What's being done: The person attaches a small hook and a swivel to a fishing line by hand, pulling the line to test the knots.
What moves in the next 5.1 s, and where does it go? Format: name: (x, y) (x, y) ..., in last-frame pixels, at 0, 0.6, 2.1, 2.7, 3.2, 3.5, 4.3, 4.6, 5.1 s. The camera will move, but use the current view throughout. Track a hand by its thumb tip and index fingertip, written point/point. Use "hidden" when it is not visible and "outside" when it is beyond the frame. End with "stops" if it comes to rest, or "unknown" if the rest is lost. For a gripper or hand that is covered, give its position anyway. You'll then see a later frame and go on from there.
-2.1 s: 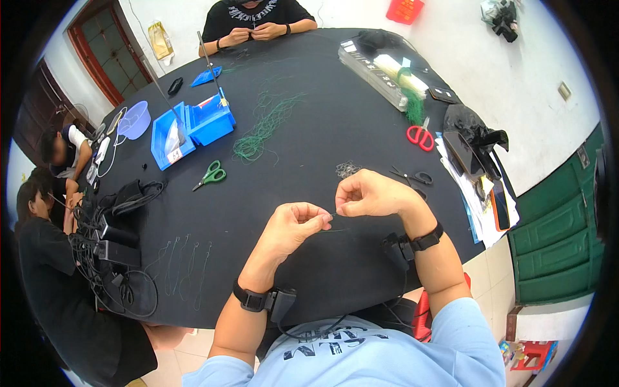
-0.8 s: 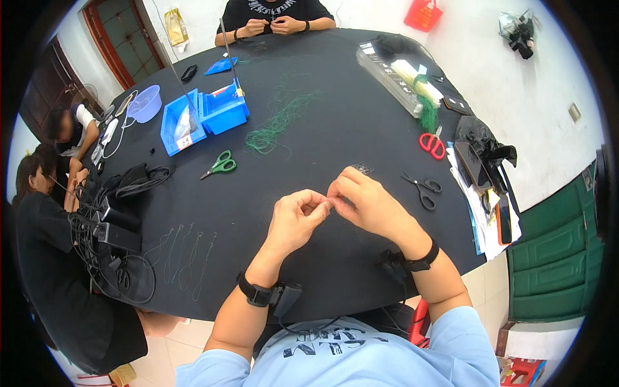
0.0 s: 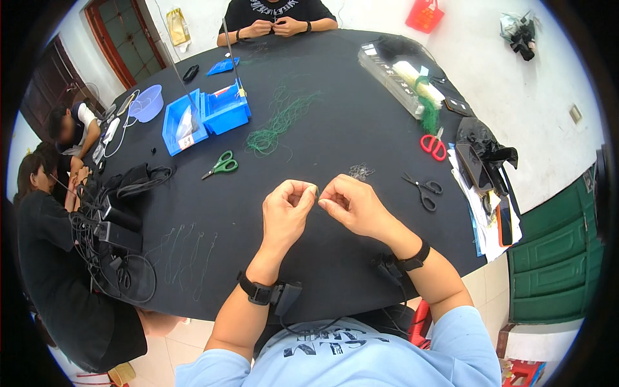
green fishing line with hook: (317, 196) (333, 198) (327, 196) (330, 197) (332, 198) (319, 203) (314, 201) (319, 192) (320, 198)
left hand: (313, 188)/(312, 188) (330, 205)/(328, 202) (321, 198)/(321, 197) (321, 200)/(322, 200) (322, 200)/(321, 201) (312, 193)/(311, 194) (305, 179)/(307, 181) (315, 184)/(317, 186) (317, 186)/(318, 188)
right hand: (324, 203)/(329, 201) (337, 192)/(341, 186) (333, 191)/(336, 188) (332, 190)/(336, 188) (334, 191)/(337, 189) (325, 210)/(330, 207) (319, 212)/(320, 212) (321, 192)/(320, 189) (323, 193)/(323, 185)

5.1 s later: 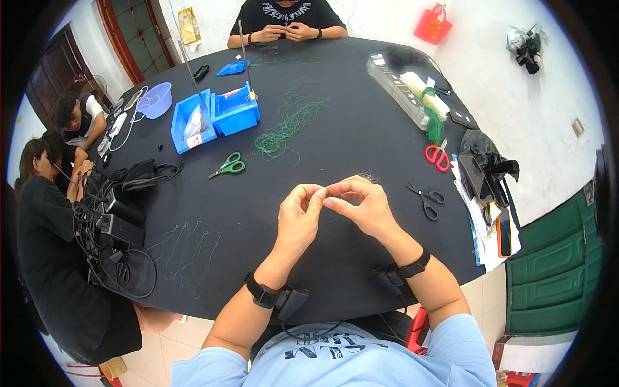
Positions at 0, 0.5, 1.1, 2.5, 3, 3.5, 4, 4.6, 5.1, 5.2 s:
green fishing line with hook: (326, 203) (329, 205) (333, 206) (388, 177) (393, 181) (389, 169) (392, 184) (395, 191) (387, 171) (388, 171)
left hand: (324, 191)/(324, 193) (324, 190)/(327, 193) (330, 194)/(333, 196) (337, 203)/(339, 206) (339, 207)/(340, 208) (323, 194)/(328, 194) (332, 210)/(337, 211) (338, 225)/(341, 224) (318, 193)/(326, 192) (316, 190)/(323, 190)
right hand: (329, 198)/(329, 190) (331, 196)/(332, 195) (335, 193)/(337, 191) (458, 134)/(454, 137) (475, 138)/(471, 141) (469, 137)/(465, 140) (465, 137)/(462, 139) (461, 136)/(458, 139) stops

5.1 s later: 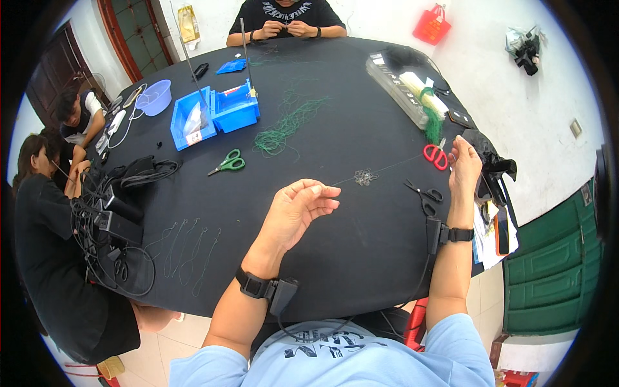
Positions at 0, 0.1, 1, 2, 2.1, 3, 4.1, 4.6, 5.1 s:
green fishing line with hook: (387, 168) (387, 169) (344, 184) (333, 206) (332, 206) (148, 255) (159, 239) (156, 232) (156, 232)
left hand: (319, 189)/(327, 188) (317, 186)/(324, 187) (295, 183)/(304, 181) (335, 197)/(329, 192) (337, 195)/(331, 192) (147, 228)/(147, 227) (163, 215)/(159, 212) (161, 220)/(162, 212) (186, 229)/(186, 205)
right hand: (458, 136)/(456, 138) (458, 136)/(455, 140) (397, 178)/(400, 180) (341, 197)/(338, 203) (342, 194)/(339, 199) (331, 204)/(326, 202) (324, 209)/(321, 210) (325, 207)/(322, 208) (350, 172)/(340, 179)

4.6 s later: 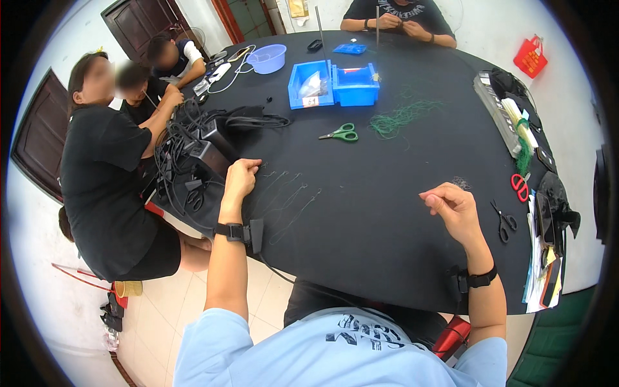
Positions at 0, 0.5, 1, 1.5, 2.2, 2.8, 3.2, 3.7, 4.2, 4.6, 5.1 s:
black scissors: (505, 222) (505, 222) (505, 222) (474, 213) hidden hidden hidden hidden hidden hidden hidden
left hand: (256, 167)/(258, 159) (296, 175)/(303, 153) (413, 215)/(421, 203) (423, 207)/(422, 178) (291, 182)/(310, 169) (374, 134)/(381, 131) (381, 142)/(381, 134) (400, 144)/(394, 140) (403, 152)/(396, 150) unknown
right hand: (428, 196)/(424, 196) (456, 171)/(445, 176) (518, 221)/(521, 214) (476, 230)/(483, 218) (495, 147)/(498, 137) (487, 187)/(486, 180) (499, 173)/(496, 167) (493, 182)/(490, 181) stops

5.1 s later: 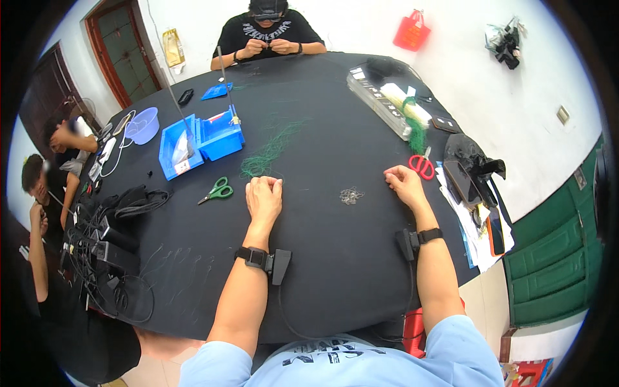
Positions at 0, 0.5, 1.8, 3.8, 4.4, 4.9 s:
green fishing line strand: hidden (273, 175) (299, 180) (356, 227) (349, 250) (344, 246)
left hand: (279, 180)/(272, 183) (282, 185)/(277, 185) (310, 187)/(314, 185) (282, 175)/(280, 168) (354, 214)/(347, 213) (354, 204)/(347, 204)
right hand: (388, 175)/(386, 174) (389, 175)/(387, 174) (317, 190)/(317, 186) (369, 221)/(371, 217) (376, 195)/(379, 190) (359, 196)/(357, 203)

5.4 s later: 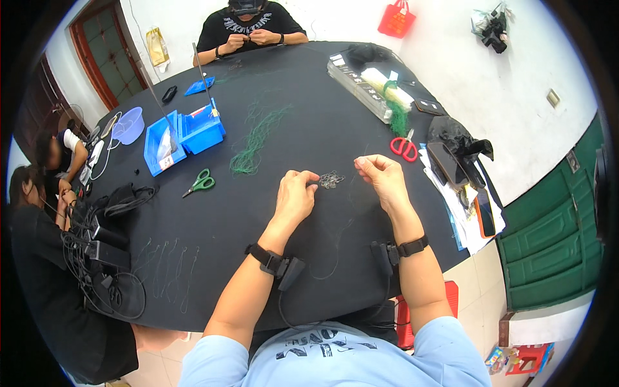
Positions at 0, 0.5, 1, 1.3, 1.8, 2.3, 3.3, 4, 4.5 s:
green fishing line strand: (346, 227) (339, 229) (341, 221) (338, 221) (337, 225) (335, 228) (321, 225) stops
small metal fishing hook: hidden hidden hidden (326, 163) (325, 169) (321, 170) (333, 181) stops
left hand: (313, 186)/(314, 176) (327, 173)/(325, 169) (333, 170)/(327, 167) (325, 162)/(322, 160) (321, 169)/(324, 166) (317, 161)/(330, 162) (330, 182)/(330, 184) (331, 180)/(333, 181) (331, 176)/(331, 180)
right hand: (359, 158)/(356, 163) (356, 163)/(356, 164) (354, 163)/(354, 165) (351, 165)/(351, 167) (331, 178)/(330, 178) (332, 178)/(333, 175) (341, 185)/(338, 179) (342, 182)/(340, 177) (343, 181)/(342, 177)

